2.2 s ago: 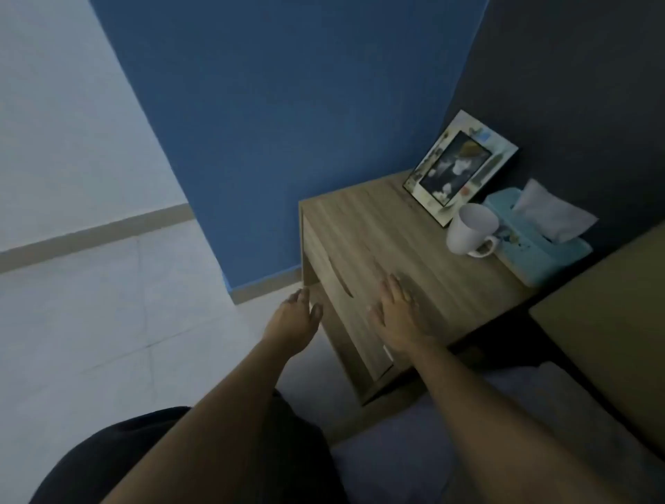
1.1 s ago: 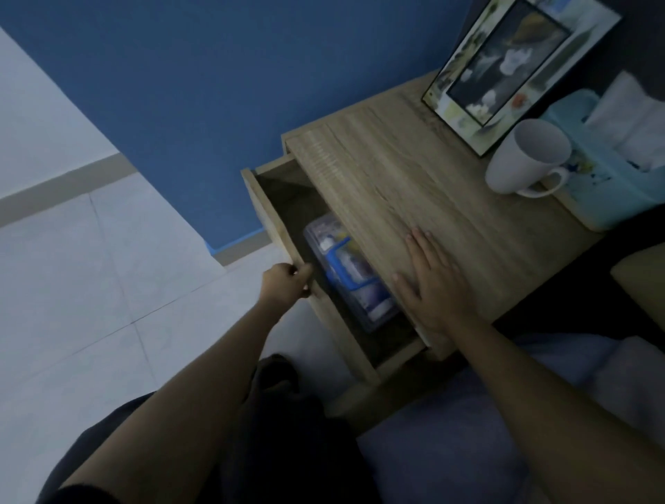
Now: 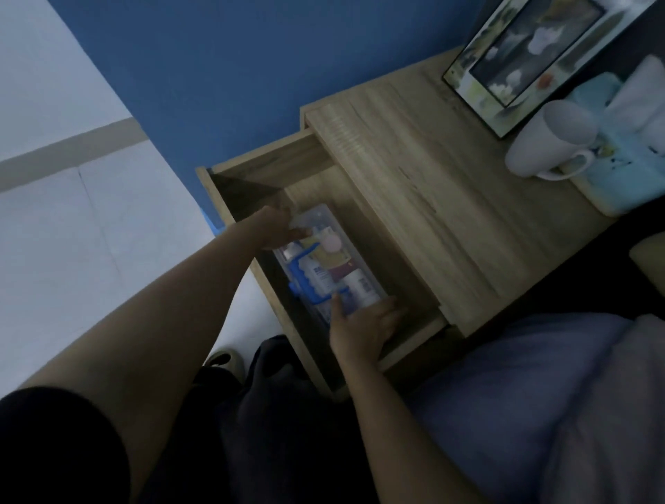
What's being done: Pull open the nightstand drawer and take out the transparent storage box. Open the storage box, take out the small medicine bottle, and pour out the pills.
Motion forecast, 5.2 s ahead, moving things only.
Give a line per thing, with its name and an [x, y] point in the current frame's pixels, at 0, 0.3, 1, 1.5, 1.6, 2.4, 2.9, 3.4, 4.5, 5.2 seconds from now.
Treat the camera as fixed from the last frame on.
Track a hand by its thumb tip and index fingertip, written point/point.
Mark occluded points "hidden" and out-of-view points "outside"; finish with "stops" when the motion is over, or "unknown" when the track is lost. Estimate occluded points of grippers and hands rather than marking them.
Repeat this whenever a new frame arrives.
transparent storage box with blue handle: [328, 268] [327, 264] [360, 175] [421, 109] [420, 114] [416, 115] [415, 117] [417, 113] [425, 105] [423, 120]
round pink bottle cap: [330, 241] [330, 241] [345, 122] [399, 65] [398, 74] [398, 82] [398, 82] [398, 82] [398, 82] [394, 90]
left hand: [309, 228]/[298, 218] [307, 225]/[297, 226] [291, 89]/[263, 129] [363, 84]/[355, 93] [365, 90]/[358, 97] [419, 135]/[414, 161] [380, 165]/[364, 161] [351, 166]/[340, 108] [372, 130]/[362, 88] [366, 135]/[360, 92]
right hand: [334, 296]/[396, 291] [327, 290]/[393, 288] [393, 192]/[464, 186] [468, 112]/[482, 100] [465, 114]/[478, 103] [444, 121]/[452, 89] [443, 120]/[452, 89] [433, 143]/[449, 83] [480, 17]/outside [410, 92]/[380, 77]

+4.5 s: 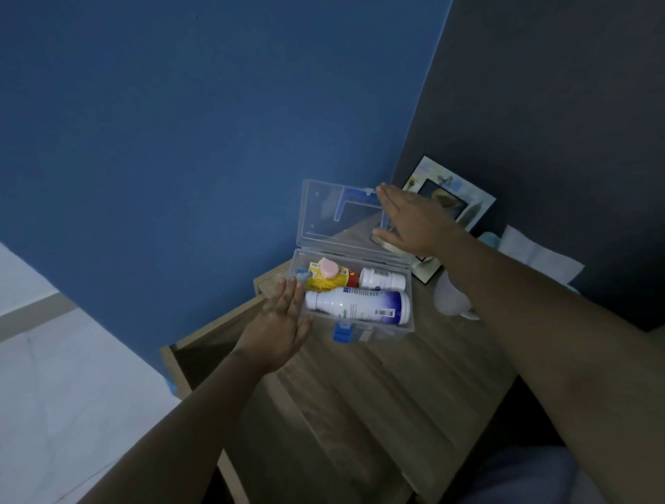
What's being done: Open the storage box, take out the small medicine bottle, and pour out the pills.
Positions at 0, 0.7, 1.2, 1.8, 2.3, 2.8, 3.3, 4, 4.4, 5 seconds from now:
small clear medicine bottle: [328, 272] [330, 273] [332, 273] [383, 355] [462, 420] [521, 445] [562, 469] [563, 489] [554, 473] [460, 439]
round pink bottle cap: [328, 267] [326, 273] [330, 270] [382, 349] [454, 409] [513, 423] [551, 439] [548, 456] [539, 457] [407, 432]
left hand: [311, 311]/[299, 276] [306, 316]/[298, 280] [310, 315]/[302, 276] [357, 336]/[363, 321] [464, 429]/[441, 389] [531, 428]/[465, 405] [575, 466]/[527, 405] [579, 479]/[511, 411] [573, 437]/[507, 425] [422, 462]/[410, 414]
right hand: [377, 227]/[383, 185] [339, 271]/[315, 260] [341, 265]/[325, 254] [366, 367]/[412, 292] [416, 445]/[446, 352] [483, 452]/[501, 375] [508, 465]/[536, 381] [512, 496]/[535, 424] [512, 485]/[536, 406] [440, 456]/[450, 424]

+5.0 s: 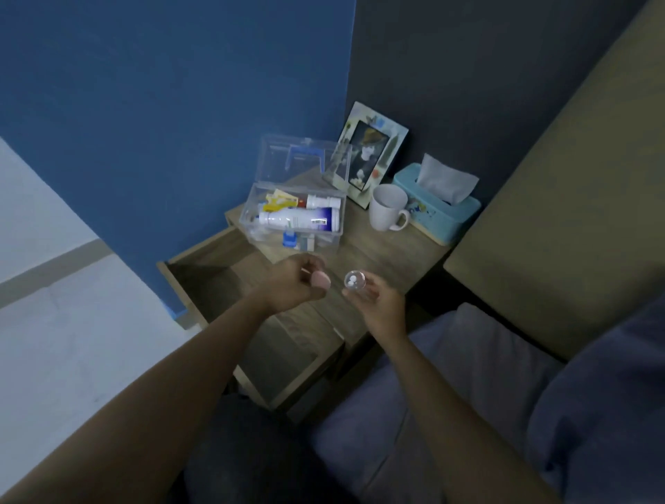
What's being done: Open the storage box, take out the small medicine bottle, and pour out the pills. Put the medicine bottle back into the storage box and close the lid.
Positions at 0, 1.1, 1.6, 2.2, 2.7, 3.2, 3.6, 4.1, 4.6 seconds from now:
round pink bottle cap: [320, 280] [336, 281] stops
white mug: [388, 208] [388, 208] [388, 208] [383, 204] [370, 238] [366, 241] [365, 240] stops
left hand: [328, 294]/[324, 271] [329, 288]/[327, 258] [324, 286]/[318, 264] [324, 284]/[319, 260] [323, 284]/[319, 261] [323, 285]/[318, 261] [324, 285]/[318, 262] [280, 204]/[270, 185] [259, 205]/[244, 203]
right hand: [344, 295]/[353, 277] [346, 299]/[364, 281] [413, 227]/[415, 226] [410, 204]/[394, 209] [396, 246]/[388, 244] [391, 250]/[381, 248] [396, 247]/[386, 248] [380, 162]/[376, 167] [337, 167]/[348, 175]

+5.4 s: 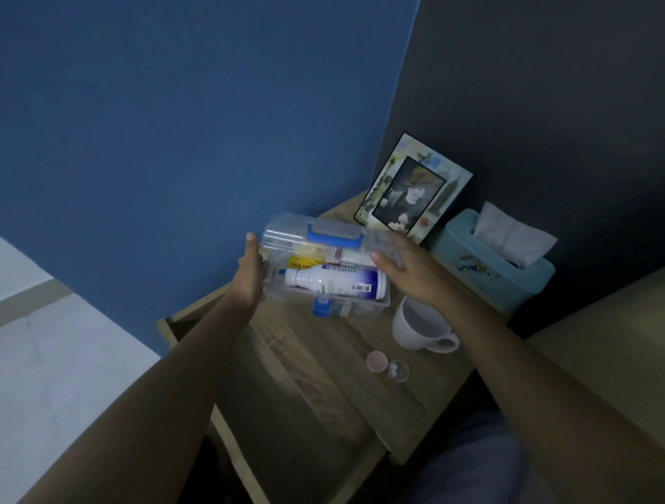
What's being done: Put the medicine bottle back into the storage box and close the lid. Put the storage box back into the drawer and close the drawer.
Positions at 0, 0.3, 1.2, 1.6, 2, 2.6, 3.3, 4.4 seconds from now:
left hand: [254, 232]/[288, 249] [282, 252]/[286, 265] [291, 311]/[303, 320] [319, 323]/[325, 313] [318, 300]/[326, 308] [318, 309]/[323, 317] [319, 304]/[319, 313] [274, 254]/[267, 266]
right hand: [370, 257]/[378, 238] [363, 287]/[378, 255] [334, 279]/[337, 247] [334, 280]/[337, 247] [332, 283]/[337, 247] [326, 290]/[337, 246] [325, 290]/[337, 245] [331, 253]/[380, 231]

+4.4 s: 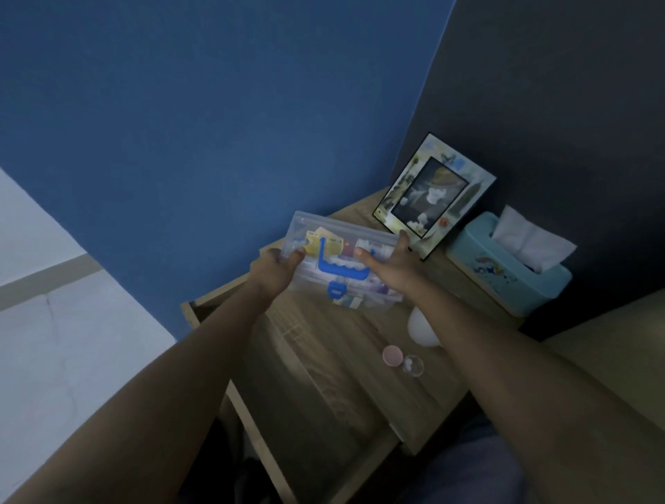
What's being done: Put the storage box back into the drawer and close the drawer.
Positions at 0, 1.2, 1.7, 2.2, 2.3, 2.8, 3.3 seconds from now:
wooden nightstand drawer: [301, 385] [301, 385] [301, 385] [301, 385] [301, 385] [282, 382] [297, 339]
transparent storage box with blue handle: [344, 261] [291, 376] [286, 373] [287, 368] [286, 370] [285, 365] hidden
left hand: [299, 245]/[289, 257] [258, 342]/[252, 335] unknown
right hand: [354, 248]/[401, 229] [284, 426]/[353, 391] [280, 413]/[339, 383] [287, 410]/[334, 383] [288, 410]/[320, 387] [304, 373]/[337, 328] [300, 374]/[338, 328]

